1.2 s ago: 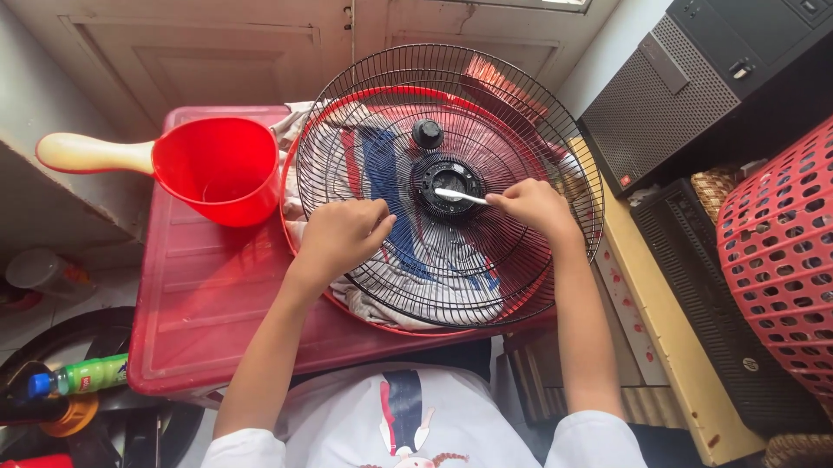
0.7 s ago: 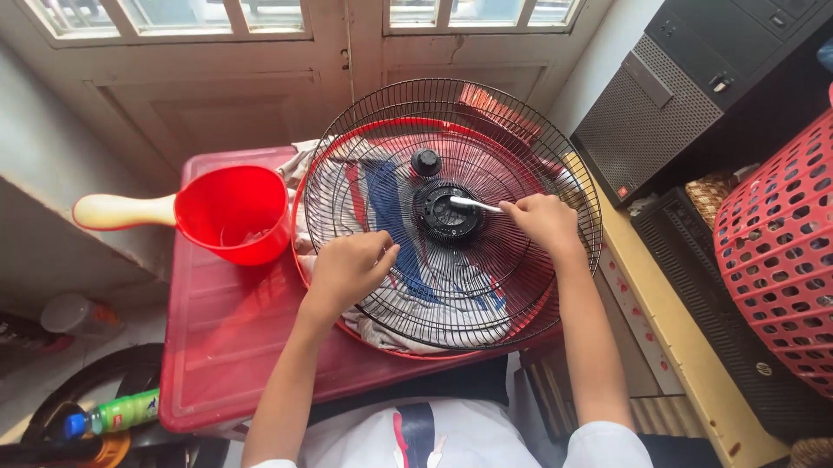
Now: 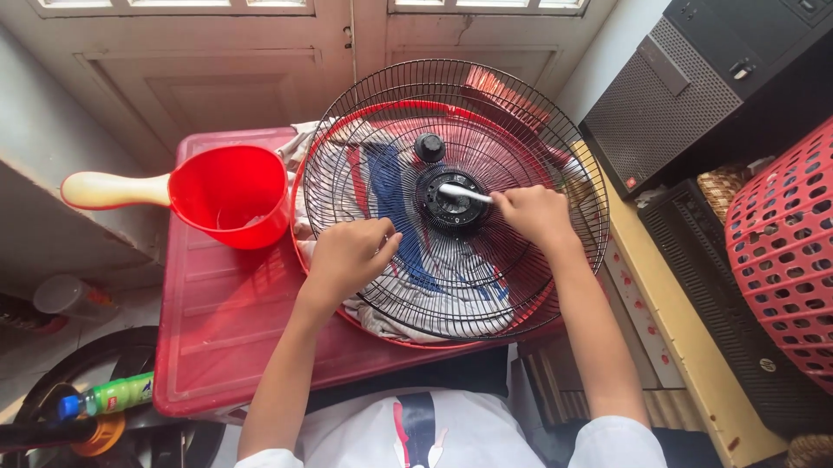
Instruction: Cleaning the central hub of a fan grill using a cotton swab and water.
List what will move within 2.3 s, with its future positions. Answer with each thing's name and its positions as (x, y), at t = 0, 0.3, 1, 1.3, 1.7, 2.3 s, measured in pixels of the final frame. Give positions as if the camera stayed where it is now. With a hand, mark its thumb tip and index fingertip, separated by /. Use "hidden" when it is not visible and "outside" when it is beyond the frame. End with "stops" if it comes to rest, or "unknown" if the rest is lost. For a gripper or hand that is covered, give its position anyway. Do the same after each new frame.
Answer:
right hand: (494, 196)/(505, 210) (493, 197)/(503, 211) (500, 194)/(508, 213) (505, 204)/(515, 227) (497, 214)/(513, 235) (501, 191)/(521, 217)

